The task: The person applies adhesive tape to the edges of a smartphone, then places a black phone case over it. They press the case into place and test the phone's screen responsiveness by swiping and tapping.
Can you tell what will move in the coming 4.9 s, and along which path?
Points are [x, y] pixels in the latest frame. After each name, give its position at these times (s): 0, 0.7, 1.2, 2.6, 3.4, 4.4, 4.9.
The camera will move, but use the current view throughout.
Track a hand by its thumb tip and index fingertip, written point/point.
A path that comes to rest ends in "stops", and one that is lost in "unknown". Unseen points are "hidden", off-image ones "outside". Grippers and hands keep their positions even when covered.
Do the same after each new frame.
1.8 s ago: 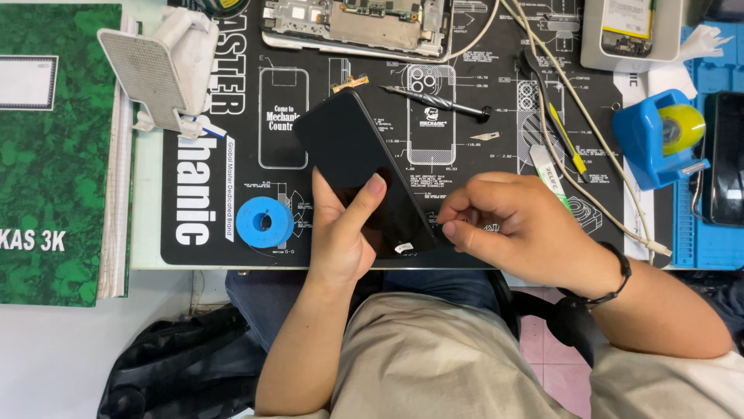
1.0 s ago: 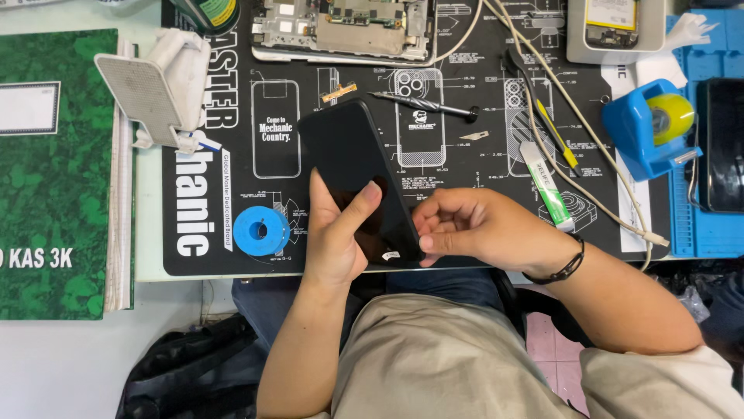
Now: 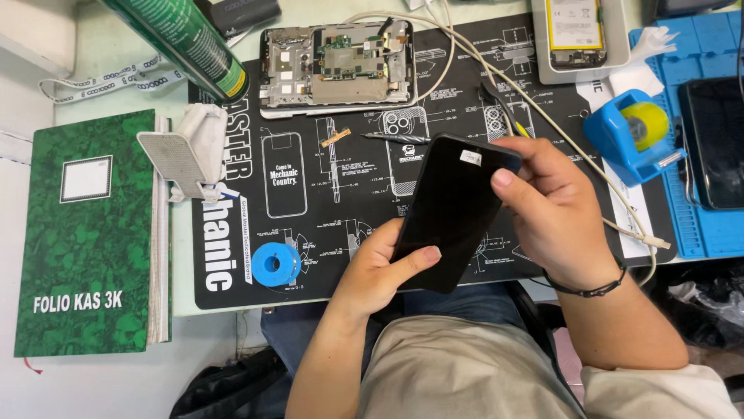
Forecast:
black smartphone: [453, 213] [432, 200] [429, 201] [439, 198] [440, 200] [447, 205] [447, 205]
left hand: [433, 253]/[437, 230] [426, 239]/[426, 202] [428, 237]/[400, 172] [430, 237]/[406, 175] [432, 237]/[408, 174] [436, 242]/[416, 176] [437, 241]/[416, 177]
right hand: [493, 177]/[489, 142] [488, 203]/[459, 164] [479, 202]/[441, 186] [487, 188]/[449, 181] [489, 190]/[453, 180] [500, 180]/[460, 169] [499, 181]/[459, 167]

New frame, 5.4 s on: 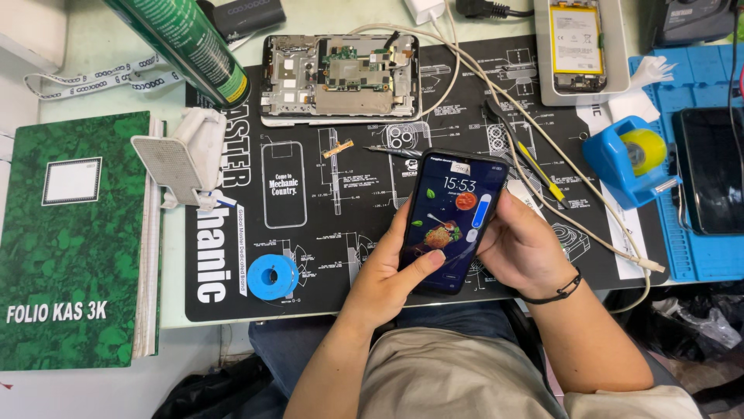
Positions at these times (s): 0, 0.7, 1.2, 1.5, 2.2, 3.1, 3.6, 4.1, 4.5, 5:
black smartphone: [450, 222] [446, 219] [446, 219] [450, 221] [453, 224] [440, 210] [432, 208] [433, 207] [439, 207] [420, 200]
left hand: [440, 256]/[423, 192] [438, 255]/[417, 190] [439, 255]/[418, 191] [440, 256]/[421, 193] [442, 260]/[423, 196] [426, 244]/[403, 183] [428, 250]/[399, 181] [428, 250]/[401, 182] [435, 257]/[423, 197] [382, 223]/[411, 197]
right hand: [506, 195]/[466, 189] [495, 209]/[456, 199] [492, 210]/[459, 202] [501, 204]/[463, 194] [506, 203]/[468, 189] [469, 216]/[457, 169] [465, 220]/[439, 205] [456, 235]/[437, 210] [487, 212]/[442, 212] [455, 245]/[433, 203]

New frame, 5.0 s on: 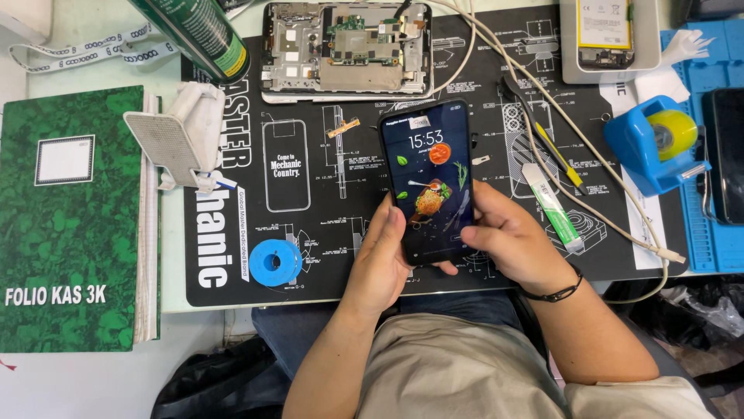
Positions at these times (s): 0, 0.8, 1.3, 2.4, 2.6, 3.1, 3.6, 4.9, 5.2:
right hand: [467, 233]/[444, 187] [446, 256]/[442, 182] [449, 245]/[444, 182] [463, 221]/[466, 167] [465, 220]/[466, 168] [466, 227]/[459, 183] [460, 227]/[453, 188] [461, 219]/[467, 170] [459, 219]/[470, 167]

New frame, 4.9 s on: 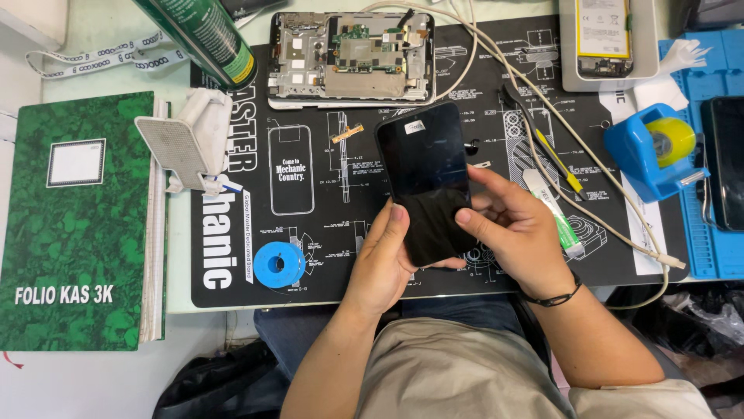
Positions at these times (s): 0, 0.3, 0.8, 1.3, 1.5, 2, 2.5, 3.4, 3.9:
right hand: [464, 220]/[470, 171] [462, 220]/[473, 168] [464, 222]/[475, 170] [463, 222]/[473, 169] [463, 221]/[473, 168] [463, 221]/[470, 170] [461, 220]/[468, 168] [462, 224]/[469, 169] [478, 204]/[484, 145]

